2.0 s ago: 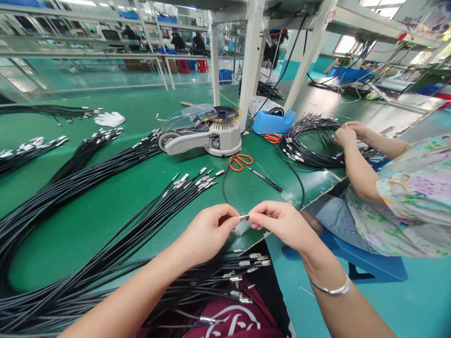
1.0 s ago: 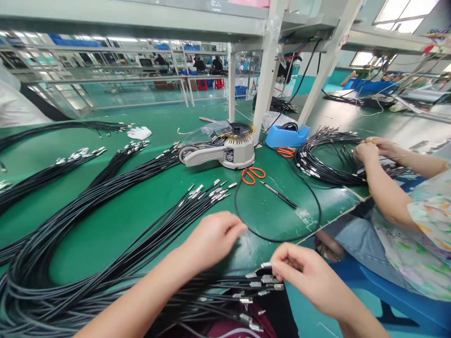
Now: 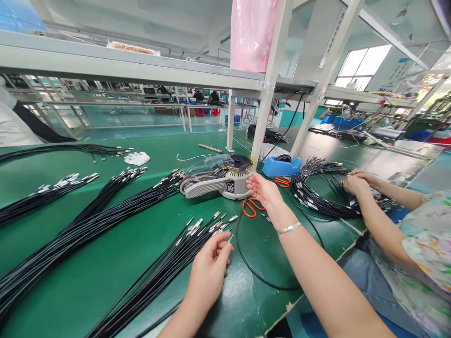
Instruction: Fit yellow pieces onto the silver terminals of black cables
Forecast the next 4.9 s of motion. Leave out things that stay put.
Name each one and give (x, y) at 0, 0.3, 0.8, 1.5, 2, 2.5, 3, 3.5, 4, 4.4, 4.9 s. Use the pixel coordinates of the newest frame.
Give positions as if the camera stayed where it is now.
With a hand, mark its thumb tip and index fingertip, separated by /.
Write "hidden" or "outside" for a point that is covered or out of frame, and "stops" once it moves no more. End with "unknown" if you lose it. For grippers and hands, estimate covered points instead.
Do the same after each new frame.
black cable with silver terminal: (225, 241) (223, 244) (228, 247) (230, 258) (232, 261) (231, 260) (230, 264) (231, 263) (229, 260) (230, 261) (231, 265)
small yellow tape piece: hidden (247, 167) (242, 239) (243, 242) (248, 241) (241, 262) (237, 266) (237, 267) (233, 262) stops
left hand: (229, 242)/(230, 237) (228, 245)/(230, 240) (229, 252)/(230, 249) (230, 265)/(231, 263) (236, 265)/(237, 257) (230, 266)/(235, 261) (227, 272)/(236, 270) (226, 273)/(237, 265) (226, 267)/(232, 257) (228, 269)/(232, 261) (229, 268)/(233, 269)
right hand: (252, 172)/(250, 180) (247, 165)/(246, 172) (245, 238)/(243, 241) (240, 248)/(245, 243) (241, 252)/(248, 244) (245, 265)/(240, 264) (240, 270)/(232, 266) (239, 268)/(232, 266) (240, 265)/(231, 263) (247, 274)/(244, 261) (237, 269)/(237, 272)

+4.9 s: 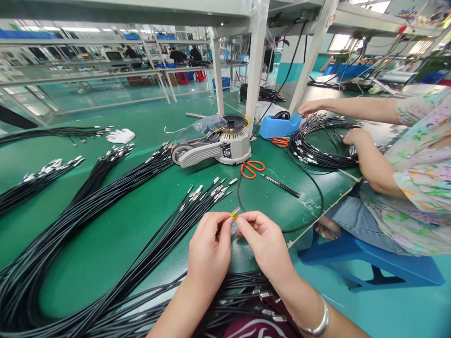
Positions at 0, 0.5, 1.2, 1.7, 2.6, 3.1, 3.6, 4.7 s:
black cable with silver terminal: (231, 218) (232, 219) (234, 254) (243, 228) (247, 233) (253, 229) (256, 231) (260, 246)
small yellow tape piece: (234, 215) (235, 216) (239, 248) (247, 224) (253, 226) (257, 226) (259, 228) hidden
left hand: (230, 221)/(234, 221) (235, 220)/(234, 227) (235, 251)/(241, 260) (248, 230)/(249, 227) (249, 235)/(250, 243) (252, 231)/(254, 241) (259, 233)/(259, 242) (261, 244)/(262, 260)
right hand: (237, 220)/(238, 223) (238, 219)/(237, 222) (242, 250)/(237, 246) (253, 223)/(252, 221) (259, 223)/(259, 227) (261, 223)/(263, 229) (264, 227)/(265, 233) (267, 241)/(270, 247)

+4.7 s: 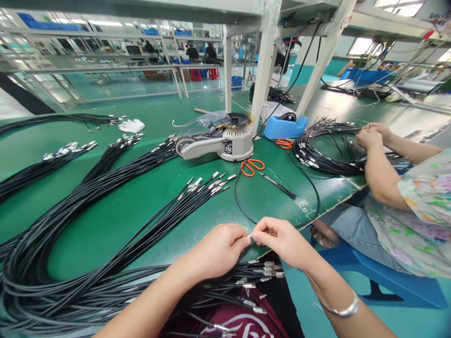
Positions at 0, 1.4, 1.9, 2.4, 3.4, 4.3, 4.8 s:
black cable with silver terminal: (246, 238) (229, 252) stops
black cable with silver terminal: hidden (219, 204) (211, 199) (217, 202) (213, 201) (213, 199) (209, 198)
small yellow tape piece: hidden (246, 114) (244, 130) (222, 205) (216, 203) stops
left hand: (248, 237)/(248, 252) (220, 204)/(226, 202) (212, 203)/(215, 201) (216, 206)/(222, 199) (209, 209)/(217, 208) (209, 209)/(217, 199) (209, 205)/(211, 198)
right hand: (254, 235)/(257, 242) (246, 119)/(244, 129) (243, 136)/(243, 140) (224, 207)/(221, 209) (219, 204)/(216, 209) (216, 202)/(215, 207) (218, 205)/(212, 202)

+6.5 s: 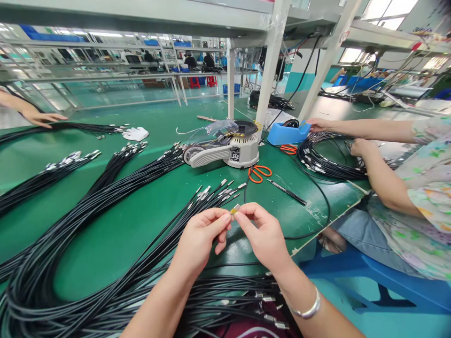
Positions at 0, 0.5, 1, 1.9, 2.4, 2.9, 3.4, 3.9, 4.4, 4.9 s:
black cable with silver terminal: (230, 215) (235, 234) (242, 222) (243, 230) (250, 234) (250, 240) (253, 263) stops
black cable with silver terminal: hidden hidden hidden hidden hidden hidden (216, 202) (238, 193) (241, 199) (240, 201)
small yellow tape piece: (233, 211) (238, 230) (246, 220) (251, 228) hidden hidden hidden hidden hidden hidden
left hand: (234, 216)/(232, 224) (238, 235)/(237, 244) (244, 226)/(247, 224) (246, 232)/(249, 236) (254, 235)/(253, 243) (254, 240)/(253, 253) (216, 210)/(218, 211) (241, 197)/(243, 193) (241, 202)/(245, 201) (239, 204)/(244, 202)
right hand: (238, 215)/(237, 219) (244, 231)/(237, 230) (252, 219)/(250, 223) (257, 226)/(258, 233) (257, 233)/(259, 239) (259, 235)/(260, 242) (287, 287)/(284, 296) (262, 198)/(255, 199) (247, 190)/(247, 197) (258, 144)/(256, 151)

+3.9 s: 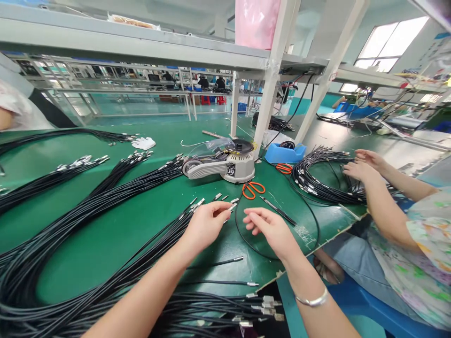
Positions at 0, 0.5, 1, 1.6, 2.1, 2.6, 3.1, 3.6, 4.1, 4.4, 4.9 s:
black cable with silver terminal: (228, 208) (229, 215) (229, 216) (224, 216) (227, 218) (227, 218) (226, 218) (227, 214) (229, 215) (228, 217) (229, 221)
small yellow tape piece: hidden hidden hidden (251, 153) (233, 221) stops
left hand: (230, 212)/(233, 208) (229, 218)/(234, 217) (227, 219)/(233, 217) (223, 220)/(230, 216) (224, 226)/(226, 221) (223, 227)/(231, 226) (223, 227)/(232, 221) (221, 226)/(231, 214) (225, 227)/(233, 215) (227, 225)/(229, 219) (227, 224)/(229, 230)
right hand: (249, 215)/(244, 215) (235, 206)/(237, 213) (251, 164)/(250, 169) (253, 155)/(252, 157) (235, 226)/(229, 223) (234, 227)/(228, 226) (233, 226)/(227, 225) (233, 223)/(226, 221) (240, 214)/(235, 219) (232, 220)/(233, 227) (235, 224)/(235, 231)

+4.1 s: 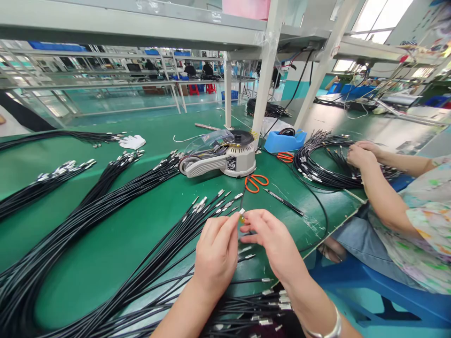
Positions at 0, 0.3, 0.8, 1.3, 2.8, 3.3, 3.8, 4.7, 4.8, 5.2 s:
black cable with silver terminal: (238, 216) (237, 218) (238, 222) (236, 222) (256, 236) (248, 243) (255, 246) (260, 255) (261, 254) (251, 286)
small yellow tape piece: (243, 219) (240, 217) (242, 219) (241, 220) hidden (260, 239) (264, 246) hidden hidden hidden
left hand: (234, 228)/(242, 216) (236, 226)/(238, 220) (236, 225)/(239, 230) (240, 224)/(238, 234) (263, 240)/(263, 252) (243, 251)/(246, 253) (261, 249)/(262, 261) (264, 256)/(266, 269) (266, 256)/(266, 269) (232, 222)/(232, 225)
right hand: (251, 215)/(244, 219) (242, 221)/(243, 228) (245, 225)/(245, 231) (244, 226)/(244, 233) (264, 238)/(264, 241) (266, 237)/(267, 243) (270, 243)/(271, 249) (268, 251)/(270, 258) (271, 254)/(273, 261) (277, 242)/(278, 256)

